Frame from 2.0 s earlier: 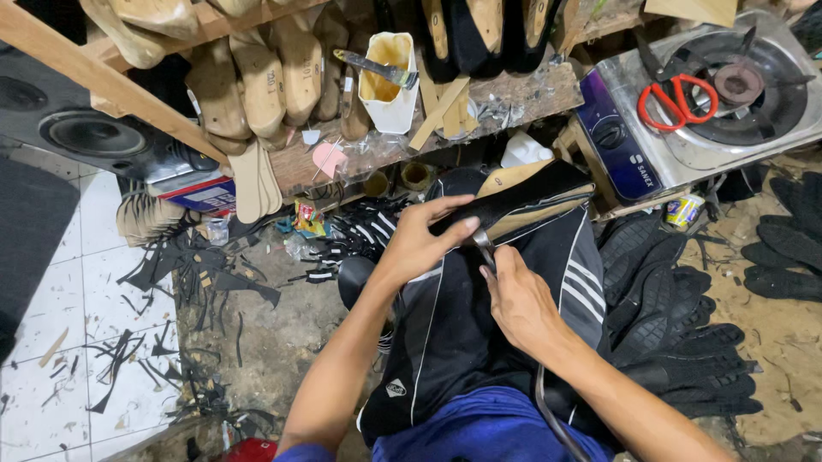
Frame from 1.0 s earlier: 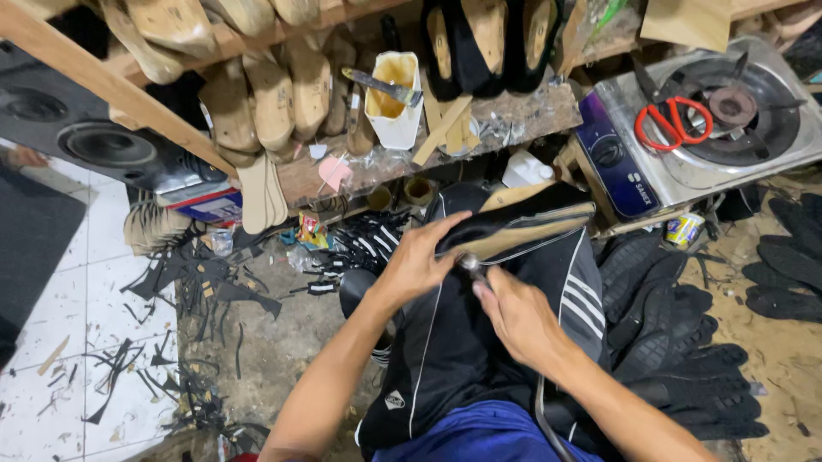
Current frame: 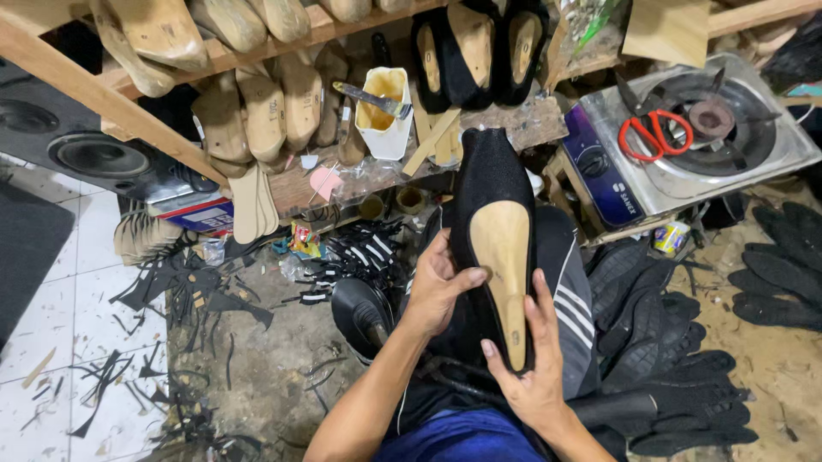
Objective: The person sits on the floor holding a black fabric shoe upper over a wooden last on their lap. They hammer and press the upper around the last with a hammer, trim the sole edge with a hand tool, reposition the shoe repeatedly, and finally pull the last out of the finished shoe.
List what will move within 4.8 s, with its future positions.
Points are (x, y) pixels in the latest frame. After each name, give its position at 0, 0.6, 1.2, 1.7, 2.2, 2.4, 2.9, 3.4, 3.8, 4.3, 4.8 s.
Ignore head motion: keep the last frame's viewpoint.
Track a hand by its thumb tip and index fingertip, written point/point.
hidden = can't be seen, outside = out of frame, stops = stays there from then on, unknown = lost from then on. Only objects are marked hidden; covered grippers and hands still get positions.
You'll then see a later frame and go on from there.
black shoe upper on wooden last: (497, 250) (495, 255) (507, 299) (504, 302) (471, 271) (457, 257) (456, 255) (451, 261) (533, 240) (490, 266) (513, 262)
left hand: (483, 276)/(470, 230) (482, 283)/(470, 241) (506, 268)/(497, 234) (504, 269)/(496, 238) (446, 225)/(443, 210) (422, 218)/(419, 204) (413, 226)/(408, 209) (405, 238)/(393, 215) (454, 260)/(441, 214) (464, 252)/(484, 240) (428, 244)/(441, 212)
right hand: (487, 343)/(527, 297) (489, 342)/(535, 295) (528, 324)/(491, 323) (524, 324)/(493, 319) (522, 314)/(494, 302) (537, 311)/(502, 290) (513, 316)/(516, 277) (519, 310)/(530, 267) (546, 286)/(615, 203) (501, 315)/(549, 222) (528, 320)/(604, 247)

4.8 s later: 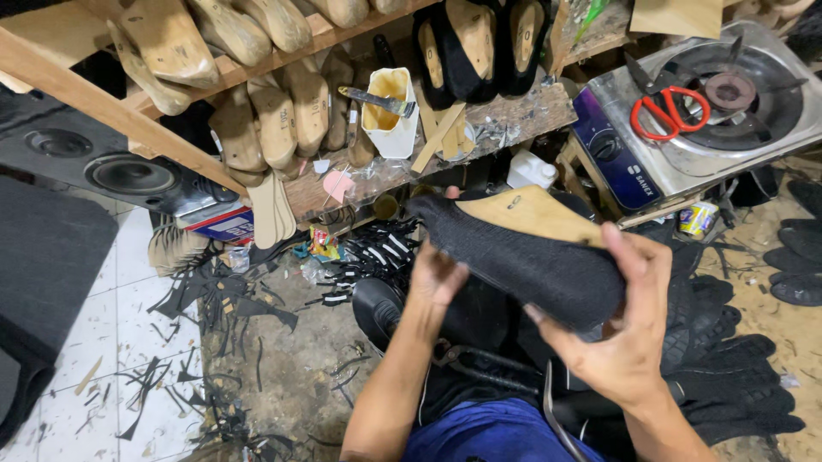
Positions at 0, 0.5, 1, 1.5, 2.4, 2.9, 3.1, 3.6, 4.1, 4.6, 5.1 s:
black shoe upper on wooden last: (524, 252) (487, 244) (498, 251) (501, 212) (547, 205) (543, 206) (543, 207) (547, 211) (543, 218) stops
metal lasting pincers: (485, 367) (485, 367) (485, 367) (465, 362) (694, 185) (679, 194) (633, 238) (637, 234) (635, 236) (620, 228) (600, 216)
left hand: (439, 239)/(452, 207) (446, 210)/(431, 188) (470, 231)/(456, 211) (508, 199)/(491, 160) (583, 207)/(591, 165) (574, 210)/(583, 171) (570, 215)/(582, 177) (569, 234)/(585, 180) (566, 238)/(594, 190) (571, 233)/(594, 186) (563, 228)/(579, 177)
right hand: (540, 308)/(610, 230) (536, 304)/(543, 259) (542, 306)/(553, 264) (477, 384)/(478, 338) (601, 208)/(628, 198) (606, 230)/(622, 227) (604, 279)/(597, 277) (596, 253)/(591, 270) (598, 262)/(595, 273) (597, 259)/(604, 257) (619, 267)/(612, 242)

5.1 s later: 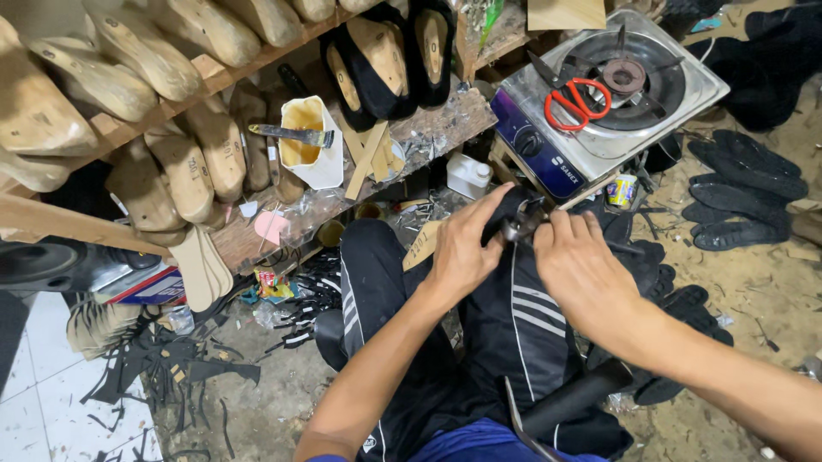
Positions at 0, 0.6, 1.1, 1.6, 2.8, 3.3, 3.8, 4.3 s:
metal lasting pincers: (532, 223) (526, 221) (532, 226) (539, 246) (531, 231) (534, 230) (534, 234) (534, 239)
left hand: (504, 232)/(508, 181) (492, 219)/(495, 187) (498, 217)/(501, 192) (496, 242)/(496, 192) (493, 226)/(499, 193) (497, 224)/(500, 196) (501, 224)/(506, 202) (502, 219)/(509, 202)
right hand: (563, 260)/(551, 237) (554, 254)/(554, 235) (555, 255)/(557, 236) (531, 264)/(538, 263) (554, 257)/(555, 246) (560, 256)/(560, 245) (564, 266)/(560, 246) (547, 256)/(547, 235)

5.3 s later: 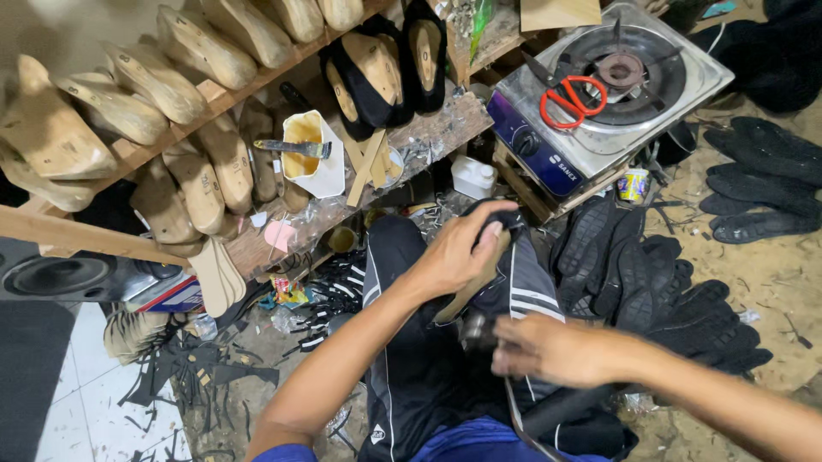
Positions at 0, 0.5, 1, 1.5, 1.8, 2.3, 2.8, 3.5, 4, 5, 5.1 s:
black shoe upper on wooden last: (478, 267) (459, 283) (467, 280) (468, 292) (468, 293) (473, 303) (472, 301) (475, 305) (477, 321) (429, 222) (432, 227)
metal lasting pincers: (495, 336) (500, 427) (500, 427) (500, 427) (500, 427) (500, 427) (500, 427) (500, 427) (500, 427) (458, 399) (476, 360)
black-handled cobbler's hammer: (560, 408) (563, 413) (544, 234) (512, 255) (502, 243) (488, 266) (498, 275) (592, 302) (560, 374) (583, 414) (583, 414)
left hand: (495, 230)/(508, 206) (442, 220)/(454, 195) (471, 243)/(473, 226) (469, 250)/(467, 223) (471, 249)/(468, 218) (476, 253)/(470, 218) (419, 213)/(478, 213) (419, 217)/(482, 223) (472, 272)/(466, 259) (403, 200)/(396, 162) (388, 203)/(406, 171)
right hand: (499, 365)/(515, 352) (604, 400)/(559, 375) (536, 271)/(549, 233) (499, 274)/(499, 257) (504, 265)/(507, 248) (498, 277)/(496, 256) (506, 295)/(510, 277) (539, 283)/(550, 261) (570, 389)/(573, 363) (467, 415)/(473, 392) (472, 368)/(470, 354)

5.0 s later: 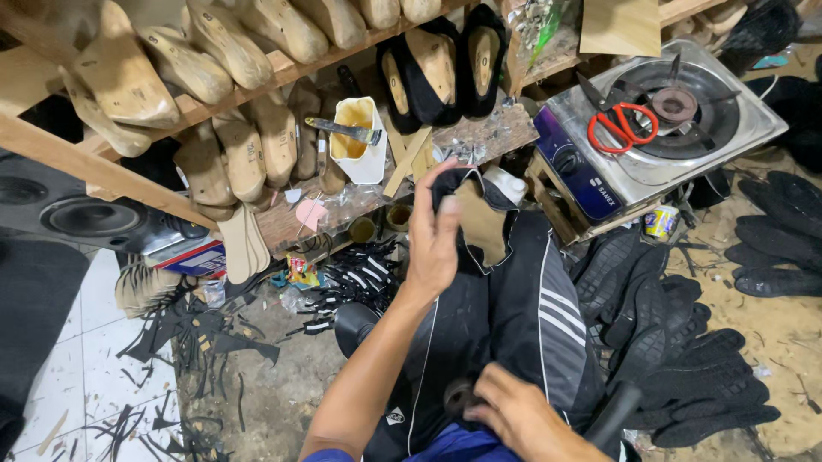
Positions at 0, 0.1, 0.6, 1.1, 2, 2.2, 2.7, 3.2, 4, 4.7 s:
black shoe upper on wooden last: (475, 221) (477, 226) (494, 249) (488, 254) (495, 240) (492, 240) (494, 238) (496, 239) (488, 249) (468, 253)
metal lasting pincers: (473, 400) (501, 363) (543, 283) (530, 259) (523, 252) (515, 260) (515, 258) (518, 261) (507, 275) (483, 292)
left hand: (454, 195)/(452, 157) (439, 195)/(458, 168) (482, 241)/(499, 205) (478, 233)/(492, 203) (481, 234)/(486, 170) (483, 226)/(487, 167) (484, 228)/(483, 163) (483, 233)/(482, 163) (475, 250)/(474, 180) (464, 259)/(458, 199)
right hand: (472, 420)/(480, 398) (485, 374)/(485, 360) (533, 317)/(511, 294) (511, 275)/(533, 257) (545, 290)/(539, 263) (516, 274)/(524, 254) (518, 274)/(528, 252) (514, 282)/(528, 266) (530, 308)/(523, 284) (473, 309)/(493, 300)

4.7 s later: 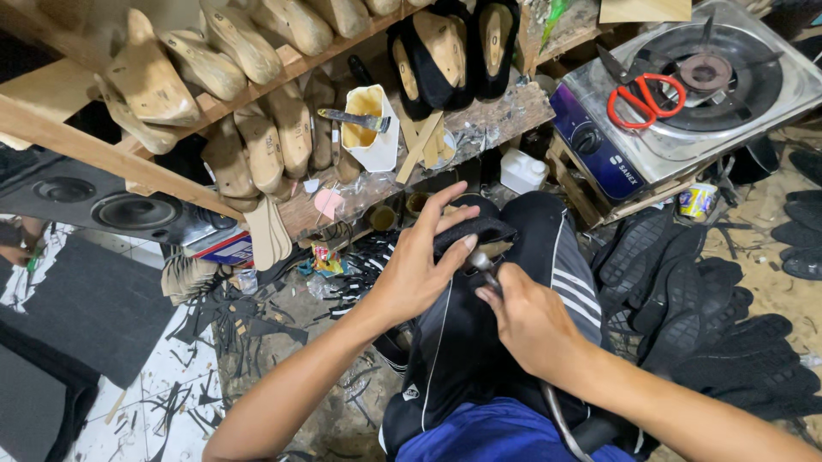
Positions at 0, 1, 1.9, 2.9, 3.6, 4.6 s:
black shoe upper on wooden last: (473, 236) (460, 237) (502, 278) (510, 297) (510, 302) (514, 305)
metal lasting pincers: (491, 275) (457, 287) (474, 410) stops
black-handled cobbler's hammer: (586, 431) (586, 431) (612, 430) (557, 252) (576, 273) (572, 306)
left hand: (469, 242)/(462, 182) (450, 253)/(444, 228) (485, 186)/(524, 219) (484, 195)/(521, 225) (489, 194)/(524, 227) (491, 198)/(526, 229)
right hand: (483, 292)/(503, 283) (451, 301)/(464, 291) (656, 446)/(622, 403) (559, 285)/(565, 276) (563, 282)/(576, 262) (558, 310)/(565, 291)

